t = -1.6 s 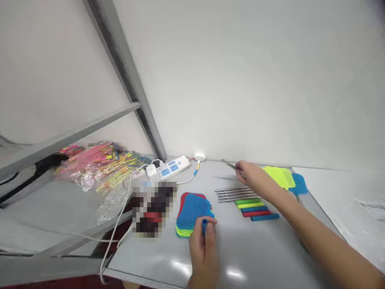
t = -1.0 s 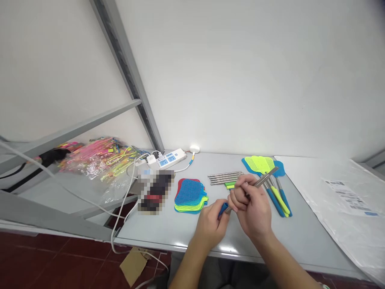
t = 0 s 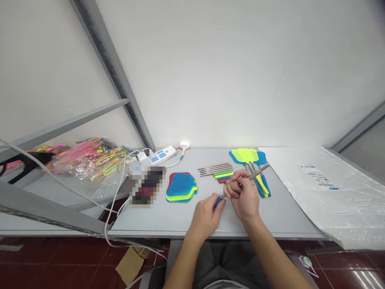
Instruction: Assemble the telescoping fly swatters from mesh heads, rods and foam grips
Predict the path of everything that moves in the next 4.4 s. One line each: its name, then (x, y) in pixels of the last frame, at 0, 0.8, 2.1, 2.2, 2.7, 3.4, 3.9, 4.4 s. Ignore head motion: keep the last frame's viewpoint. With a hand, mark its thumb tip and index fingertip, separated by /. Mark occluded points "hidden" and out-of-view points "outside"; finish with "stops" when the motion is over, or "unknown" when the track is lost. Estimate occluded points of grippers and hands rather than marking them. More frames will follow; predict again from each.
blue foam grip: (217, 202) (221, 203) (221, 204) (217, 203) (202, 217) (205, 217) (193, 212) (162, 205)
telescoping metal rod: (245, 181) (246, 184) (245, 197) (250, 194) (236, 208) (234, 208) (212, 198) (163, 187)
left hand: (223, 201)/(224, 204) (226, 204)/(226, 208) (227, 205)/(226, 203) (216, 201)/(220, 196) (180, 204)/(200, 207) (181, 204)/(205, 208) (182, 203)/(194, 209) (164, 203)/(170, 200)
right hand: (236, 177)/(237, 180) (237, 183)/(239, 185) (258, 177)/(250, 188) (268, 175)/(255, 191) (256, 190)/(241, 206) (247, 187)/(238, 204) (217, 179)/(212, 192) (175, 191)/(177, 176)

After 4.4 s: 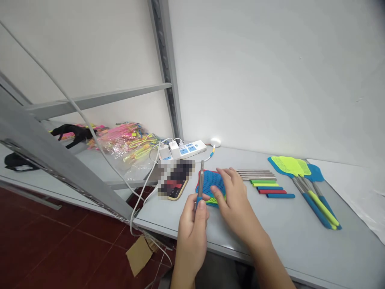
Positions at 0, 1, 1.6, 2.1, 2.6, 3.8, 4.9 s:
blue foam grip: (199, 202) (201, 196) (217, 202) (265, 212) (265, 213) (269, 216) (277, 228)
telescoping metal rod: (201, 181) (201, 179) (226, 182) (285, 211) (283, 212) (288, 216) (296, 229)
blue mesh swatter head: (212, 183) (213, 189) (330, 195) (336, 215) (332, 206) (353, 229) (360, 233)
left hand: (203, 201)/(206, 199) (204, 194)/(209, 202) (228, 200)/(227, 199) (267, 215)/(270, 211) (267, 217)/(270, 210) (269, 218)/(272, 212) (277, 231)/(278, 226)
right hand: (215, 189)/(215, 171) (216, 201)/(214, 191) (356, 213)/(359, 208) (354, 227)/(344, 228) (345, 218)/(332, 228) (345, 230)/(356, 257) (343, 228)/(344, 256)

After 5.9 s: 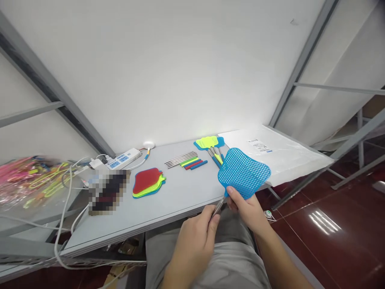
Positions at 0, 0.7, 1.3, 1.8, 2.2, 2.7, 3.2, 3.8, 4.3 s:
blue foam grip: hidden hidden hidden (131, 265) (146, 242) (142, 222) (117, 250) (74, 273) (116, 279)
telescoping metal rod: (218, 207) (224, 208) (217, 211) (228, 207) (231, 207) (228, 210) (214, 222) (217, 213) (231, 208)
blue mesh swatter head: (243, 173) (248, 172) (244, 186) (302, 173) (332, 182) (328, 208) (311, 208) (347, 188) (326, 170)
left hand: (217, 218)/(222, 217) (222, 220)/(225, 227) (218, 218)/(218, 226) (198, 228)/(201, 230) (202, 219)/(206, 215) (227, 241)/(232, 240) (199, 219)/(202, 242) (167, 223)/(174, 250) (195, 220)/(197, 247)
right hand: (228, 190)/(234, 206) (229, 196)/(233, 207) (218, 203)/(227, 212) (264, 178)/(273, 188) (229, 198)/(235, 221) (231, 201)/(229, 224) (219, 214)/(225, 239) (245, 194)/(256, 220) (242, 188)/(251, 210)

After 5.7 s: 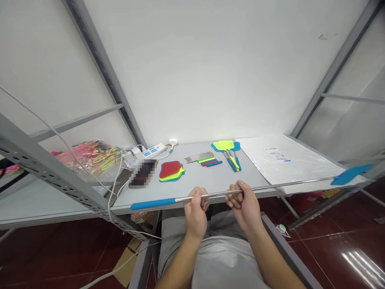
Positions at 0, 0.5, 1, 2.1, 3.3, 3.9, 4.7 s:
blue foam grip: (153, 204) (133, 207) (128, 214) (167, 190) (193, 199) (173, 196) (167, 197)
telescoping metal rod: (250, 189) (254, 189) (246, 190) (263, 173) (266, 179) (255, 181) (255, 180)
blue mesh swatter head: (351, 174) (366, 177) (365, 167) (364, 156) (340, 158) (344, 166) (346, 162)
left hand: (197, 189)/(201, 207) (170, 190)/(186, 194) (217, 191)/(228, 192) (154, 187)/(162, 187) (171, 196)/(182, 199) (147, 191)/(159, 194) (148, 186)/(153, 187)
right hand: (236, 181)/(240, 200) (254, 177)/(261, 197) (227, 186)/(233, 202) (264, 169)/(257, 173) (225, 187)/(232, 187) (236, 182)/(237, 183) (242, 182)/(242, 182)

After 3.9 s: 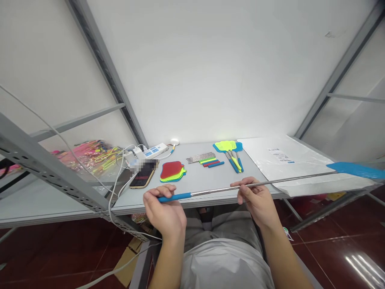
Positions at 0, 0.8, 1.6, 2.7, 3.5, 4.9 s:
blue foam grip: (174, 197) (168, 199) (190, 202) (172, 198) (176, 196) (211, 197)
telescoping metal rod: (260, 184) (259, 183) (266, 194) (237, 192) (224, 188) (234, 188)
blue mesh swatter head: (359, 170) (361, 167) (357, 183) (322, 185) (299, 179) (270, 174)
left hand: (148, 193)/(160, 196) (148, 187)/(154, 188) (154, 187)/(167, 190) (144, 187)/(154, 182) (141, 188)/(150, 185) (215, 197)/(219, 200)
right hand: (239, 185)/(240, 185) (245, 184)/(245, 184) (223, 201)/(226, 198) (235, 193)/(237, 193) (262, 181)/(254, 181) (253, 178)/(242, 173)

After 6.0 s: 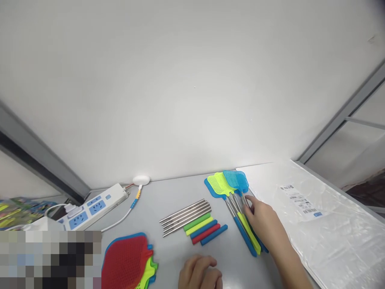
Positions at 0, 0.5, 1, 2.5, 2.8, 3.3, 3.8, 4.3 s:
blue foam grip: (262, 243) (261, 242) (259, 241) (255, 236) stops
blue mesh swatter head: (236, 180) (234, 179) (232, 179) (230, 190) stops
blue foam grip: (214, 234) (214, 234) (214, 234) (203, 265) outside outside outside outside
telescoping metal rod: (182, 210) (182, 210) (182, 210) (182, 210) (182, 210) (183, 215) (172, 198) (184, 282)
right hand: (246, 204)/(244, 197) (244, 207)/(243, 200) (245, 208)/(245, 200) (208, 265)/(205, 263) outside (170, 215)/(170, 216) (163, 204)/(164, 203) (193, 237)/(189, 274)

